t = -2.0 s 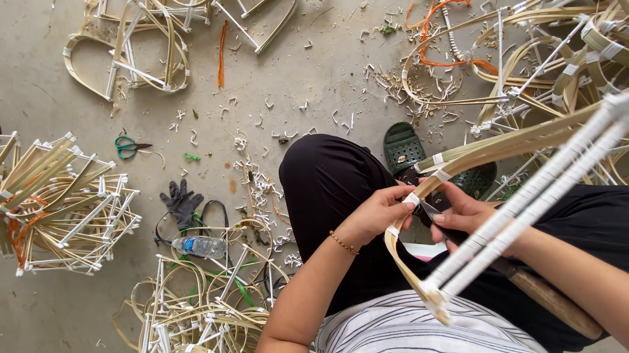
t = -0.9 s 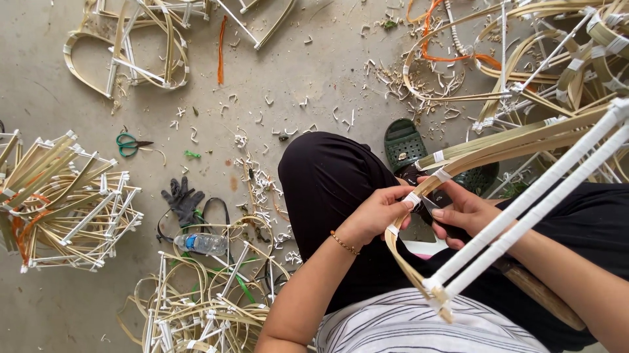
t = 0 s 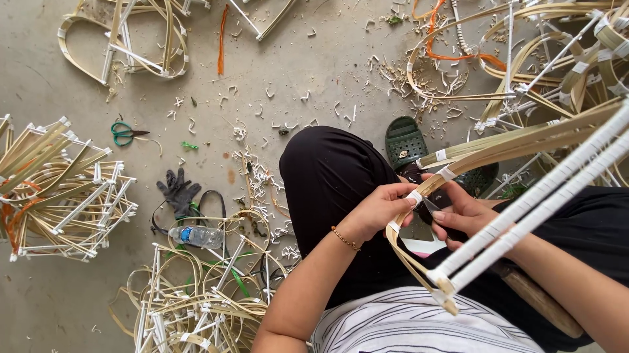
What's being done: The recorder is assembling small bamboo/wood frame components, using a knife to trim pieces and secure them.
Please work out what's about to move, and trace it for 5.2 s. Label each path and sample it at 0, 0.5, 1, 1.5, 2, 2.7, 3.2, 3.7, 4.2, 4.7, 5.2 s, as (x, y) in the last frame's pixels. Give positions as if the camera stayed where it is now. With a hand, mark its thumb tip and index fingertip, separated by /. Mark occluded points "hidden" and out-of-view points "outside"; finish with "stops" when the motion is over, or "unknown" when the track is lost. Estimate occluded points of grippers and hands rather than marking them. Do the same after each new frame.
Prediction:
arched bamboo frame with white crossbars: (501, 184) (495, 171) (497, 168) (504, 164) (510, 174) (508, 171) (495, 147) (474, 129) (485, 134) (497, 153) (484, 143)
knife with wooden handle: (499, 265) (499, 267) (500, 256) (502, 253) (503, 258) (507, 252) (506, 253) (566, 218) (452, 175) (479, 193) (510, 214)
right hand: (436, 216)/(422, 179) (436, 216)/(423, 179) (443, 205)/(426, 178) (445, 201)/(432, 188) (441, 208)/(434, 171) (448, 199)/(433, 170) (447, 203)/(444, 193) (473, 196)/(464, 182) (452, 214)/(434, 201) (458, 216)/(451, 205) (460, 209)/(447, 180)

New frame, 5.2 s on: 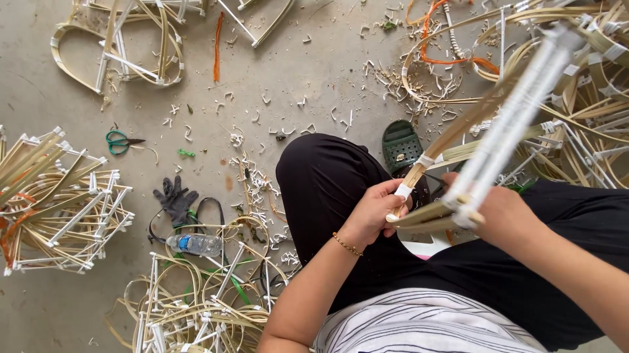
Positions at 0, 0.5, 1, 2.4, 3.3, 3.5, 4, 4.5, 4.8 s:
arched bamboo frame with white crossbars: (482, 142) (481, 141) (482, 145) (444, 124) (452, 136) (451, 137) (437, 136) (505, 176) (519, 205)
knife with wooden handle: (509, 212) (544, 234) (549, 238) (463, 170) (536, 209) (545, 224) (551, 255) (511, 282) (520, 275)
left hand: (404, 197)/(417, 186) (403, 198)/(416, 185) (403, 196)/(416, 185) (401, 194)/(412, 184) (399, 195)/(411, 179) (398, 195)/(410, 181) (404, 196)/(414, 195) (413, 226)/(431, 206) (411, 235)/(428, 213)
right hand: (460, 209)/(446, 180) (447, 216)/(440, 189) (449, 217)/(438, 186) (457, 178)/(449, 149) (441, 190)/(439, 181) (438, 192)/(437, 185) (467, 207)/(457, 191) (453, 234)/(442, 193) (457, 228)/(441, 190)

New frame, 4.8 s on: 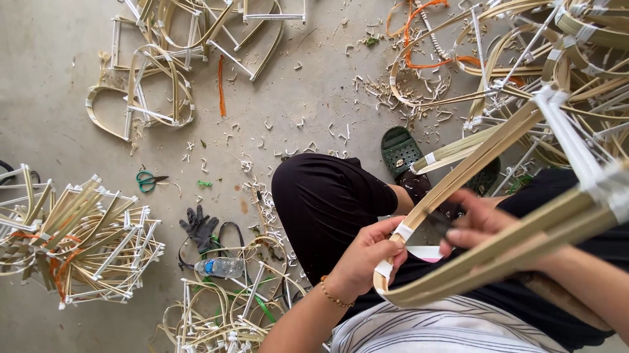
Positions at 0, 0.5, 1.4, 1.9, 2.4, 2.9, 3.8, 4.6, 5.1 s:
arched bamboo frame with white crossbars: (501, 206) (428, 212) (391, 200) (293, 146) (479, 266) (506, 252) (446, 143) (436, 134) (455, 162)
knife with wooden handle: (521, 277) (554, 241) (512, 234) (474, 279) (550, 234) (520, 248) (489, 260) (483, 257) (458, 211)
left hand: (400, 245)/(418, 223) (390, 261)/(405, 250) (382, 276)/(404, 261) (368, 164)/(358, 153) (364, 203)/(381, 194) (436, 191)/(449, 174) (406, 209)/(408, 209) (405, 211)/(411, 200) (407, 214)/(417, 198)
right hand: (451, 235)/(433, 197) (489, 190)/(472, 155) (467, 183)/(458, 145) (429, 237)/(420, 191) (507, 182)/(480, 161) (482, 163)/(450, 153) (428, 214)/(421, 182) (431, 207)/(420, 191) (440, 147)/(439, 150)

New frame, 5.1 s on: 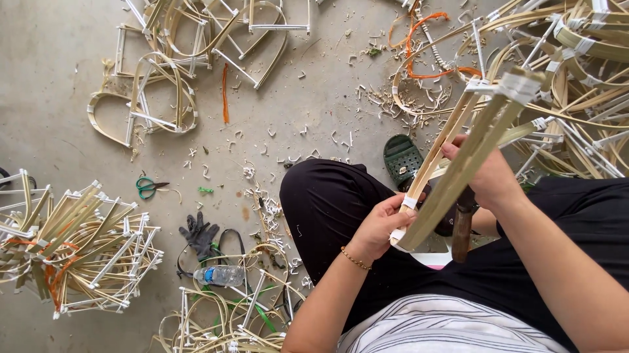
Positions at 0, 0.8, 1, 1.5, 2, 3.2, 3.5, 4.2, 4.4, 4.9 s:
arched bamboo frame with white crossbars: (462, 162) (420, 145) (461, 182) (474, 182) (470, 166) (478, 168) (475, 166) (479, 175) (473, 162) (479, 170)
knife with wooden handle: (464, 211) (488, 255) (497, 271) (488, 267) (533, 226) (505, 244) (492, 277) (493, 268) (514, 240) (539, 213)
left hand: (413, 214)/(423, 198) (415, 219)/(425, 201) (412, 227)/(423, 216) (410, 229)/(427, 217) (408, 229)/(424, 221) (408, 225)/(423, 213) (409, 225)/(423, 214) (407, 229)/(421, 214) stops
right hand: (447, 147)/(445, 151) (475, 203)/(456, 182) (443, 224)/(431, 185) (434, 226)/(419, 201) (488, 177)/(477, 169) (452, 197)/(449, 197) (430, 231)/(421, 212) (444, 223)/(445, 196) (468, 193)/(459, 187) (499, 156)/(490, 143)

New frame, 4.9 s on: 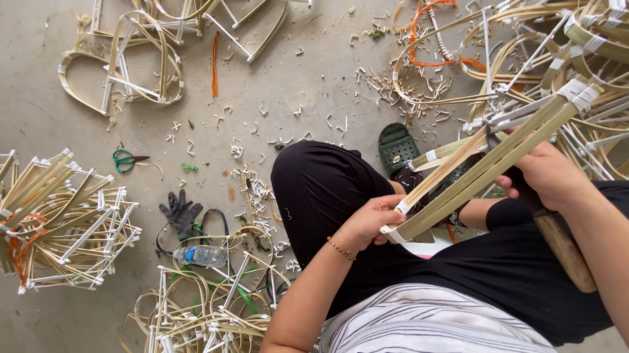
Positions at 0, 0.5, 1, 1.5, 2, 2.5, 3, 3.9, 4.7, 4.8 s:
arched bamboo frame with white crossbars: (482, 162) (432, 135) (481, 173) (489, 181) (491, 190) (527, 136) (339, 219) (392, 240) (422, 255) (418, 245)
knife with wooden handle: (536, 208) (496, 228) (480, 261) (483, 259) (504, 260) (477, 242) (499, 280) (483, 269) (495, 266) (494, 265)
left hand: (402, 219)/(416, 205) (402, 202)/(418, 198) (399, 214)/(417, 194) (401, 216)/(418, 198) (393, 216)/(411, 207) (389, 173)/(415, 159) (382, 188)/(391, 204) (414, 220)/(426, 214) (409, 222)/(422, 214) (409, 222)/(422, 216)
right hand: (502, 148)/(493, 135) (452, 180)/(440, 154) (432, 207)/(426, 178) (427, 214)/(417, 186) (457, 201)/(439, 176) (471, 161)/(447, 156) (447, 228)/(428, 196) (431, 207)/(410, 202) (435, 221)/(419, 197) (434, 218)/(419, 198)

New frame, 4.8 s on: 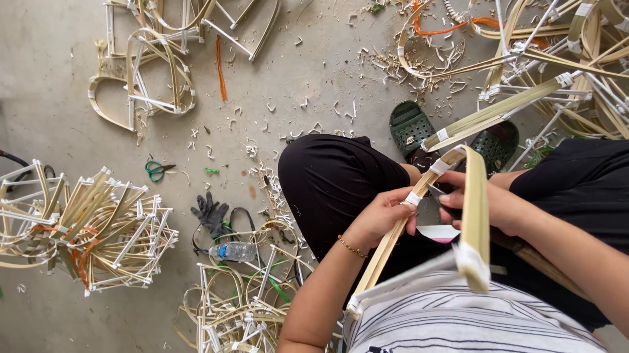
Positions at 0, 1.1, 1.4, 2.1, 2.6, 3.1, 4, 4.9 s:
arched bamboo frame with white crossbars: (428, 230) (419, 207) (431, 201) (425, 194) (423, 189) (419, 191) (414, 196) (411, 231)
knife with wooden handle: (511, 245) (533, 228) (428, 174) (422, 170) hidden hidden hidden (422, 198)
left hand: (416, 208)/(430, 200) (410, 203)/(420, 184) (397, 201)/(409, 179) (401, 203)/(415, 183) (401, 200)/(416, 179) (401, 202)/(414, 182) (402, 204)/(415, 182) (399, 206)/(410, 178)
right hand: (443, 201)/(426, 182) (443, 181)/(452, 198) (431, 175)/(426, 166) (426, 177)/(428, 169) (436, 190)/(441, 188) (431, 192)/(434, 183) (439, 186)/(440, 185) (427, 203)/(423, 195)

